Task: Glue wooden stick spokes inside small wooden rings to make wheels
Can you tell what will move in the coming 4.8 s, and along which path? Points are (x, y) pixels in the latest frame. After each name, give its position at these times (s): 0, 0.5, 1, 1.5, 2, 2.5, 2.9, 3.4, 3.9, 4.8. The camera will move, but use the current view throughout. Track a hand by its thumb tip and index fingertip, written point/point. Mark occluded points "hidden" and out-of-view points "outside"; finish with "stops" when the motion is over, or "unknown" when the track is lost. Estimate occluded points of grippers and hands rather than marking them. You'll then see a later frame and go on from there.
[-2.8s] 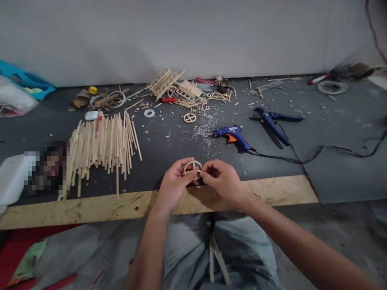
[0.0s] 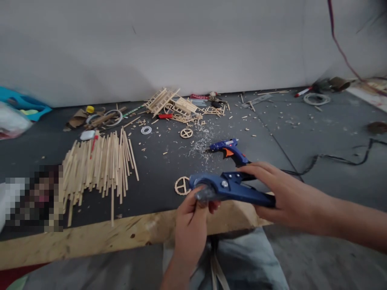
short wooden stick spoke: hidden hidden hidden hidden hidden hidden (204, 181) hidden hidden (196, 188)
blue-handled cutter: (233, 188) (239, 195) (235, 201) (232, 198) (229, 197) (228, 188) (237, 172) (266, 134) (269, 139) (269, 139)
left hand: (205, 194)/(213, 201) (207, 205)/(215, 204) (208, 202)/(219, 211) (205, 198)/(215, 209) (202, 197)/(213, 207) (209, 184)/(214, 193) (205, 183)/(211, 192) (175, 187)/(176, 182) (187, 189)/(189, 185) (191, 192)/(186, 173)
right hand: (256, 199)/(236, 172) (266, 210)/(244, 178) (262, 214)/(240, 185) (258, 215)/(235, 189) (255, 215)/(234, 191) (242, 199)/(239, 200) (245, 186)/(252, 193) (270, 143)/(280, 145) (241, 155)/(240, 152) (200, 187)/(198, 188)

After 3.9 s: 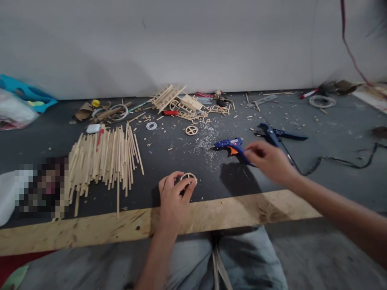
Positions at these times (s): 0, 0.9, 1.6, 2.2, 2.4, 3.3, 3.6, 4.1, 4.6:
left hand: (192, 184)/(194, 180) (196, 187)/(191, 169) (201, 183)/(196, 171) (199, 181)/(196, 173) stops
right hand: (247, 153)/(245, 150) (205, 182)/(203, 183) (204, 182)/(202, 183) (204, 184)/(201, 184) (204, 184)/(201, 185) (204, 183)/(203, 186) (206, 181)/(204, 184) (239, 152)/(244, 149) (233, 155)/(235, 156)

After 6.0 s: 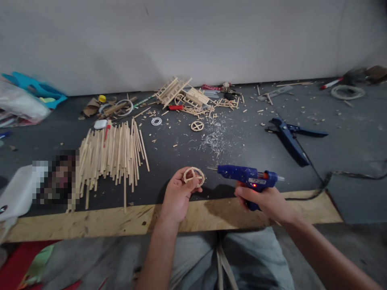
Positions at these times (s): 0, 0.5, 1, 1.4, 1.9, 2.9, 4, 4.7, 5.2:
blue hot glue gun: (248, 179) (243, 185) (242, 184) (243, 184) (245, 149) (242, 150) stops
left hand: (200, 180)/(194, 171) (199, 179)/(193, 172) (200, 179)/(194, 171) (199, 179)/(194, 172) (200, 180)/(194, 172) (202, 182)/(199, 174) stops
right hand: (234, 188)/(239, 196) (233, 196)/(242, 209) (234, 197)/(244, 210) (234, 197)/(241, 207) (241, 151)/(240, 158) (206, 185)/(205, 186) (206, 184)/(206, 184) (206, 180)/(205, 182) (208, 180)/(207, 179)

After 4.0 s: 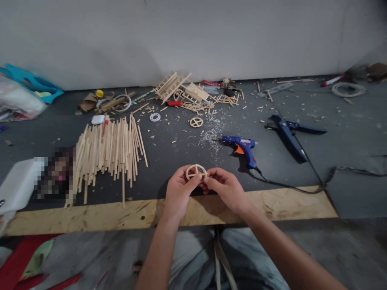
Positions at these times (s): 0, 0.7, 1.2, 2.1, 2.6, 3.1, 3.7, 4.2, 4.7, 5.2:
small wooden spoked wheel: (196, 173) (199, 173) (197, 174) (206, 175) stops
left hand: (201, 175)/(197, 169) (203, 177)/(201, 169) (203, 178)/(199, 170) (204, 178)/(202, 172) (206, 179)/(201, 170) (206, 179)/(202, 170) (208, 181)/(206, 167) (209, 183)/(209, 170) (209, 183)/(209, 171) (207, 180)/(204, 167)
right hand: (205, 179)/(204, 180) (204, 175)/(203, 177) (206, 176)/(205, 175) (208, 174)/(205, 176) stops

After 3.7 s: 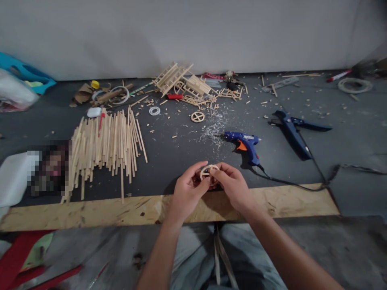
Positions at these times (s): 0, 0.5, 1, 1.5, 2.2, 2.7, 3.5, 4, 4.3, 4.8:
small wooden spoked wheel: (210, 172) (210, 174) (210, 174) (208, 172) (210, 171) (217, 175) (207, 167) (214, 169) (214, 169) (217, 168)
blue hot glue gun: (244, 142) (244, 142) (244, 142) (244, 142) (244, 142) (244, 142) (259, 156) (247, 160) (247, 160) (250, 158)
left hand: (211, 178)/(208, 163) (211, 179)/(211, 166) (211, 179)/(211, 167) (210, 177)/(206, 163) (204, 172)/(202, 169) (212, 181)/(209, 177) (205, 173)/(200, 172) (213, 177)/(213, 167) (214, 177)/(214, 169) (211, 176)/(211, 168)
right hand: (211, 170)/(212, 177) (211, 170)/(211, 178) (211, 169)/(211, 178) (213, 171)/(209, 172) (247, 154)/(246, 151) (247, 149)/(256, 141) (245, 166)/(244, 161) (226, 169)/(229, 165) (225, 169)/(228, 165) (227, 167)/(231, 164)

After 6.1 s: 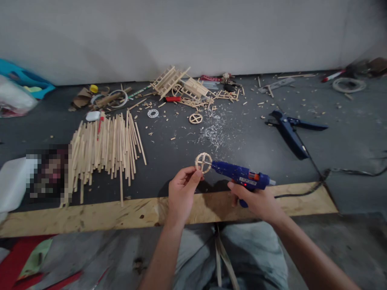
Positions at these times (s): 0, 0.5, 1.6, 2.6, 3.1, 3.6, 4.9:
small wooden spoked wheel: (204, 163) (203, 163) (209, 169) (212, 166) (204, 164) stops
blue hot glue gun: (244, 177) (243, 178) (239, 159) (237, 155) (248, 176) (245, 181) (248, 180)
left hand: (200, 172)/(200, 169) (199, 172)/(199, 169) (199, 172)/(199, 169) (208, 176)/(205, 173) (199, 171)/(198, 170) stops
right hand: (228, 184)/(233, 193) (229, 185)/(234, 196) (221, 169)/(221, 165) (220, 162)/(221, 161) (232, 180)/(234, 190) (231, 187)/(237, 202) (234, 187)/(241, 200)

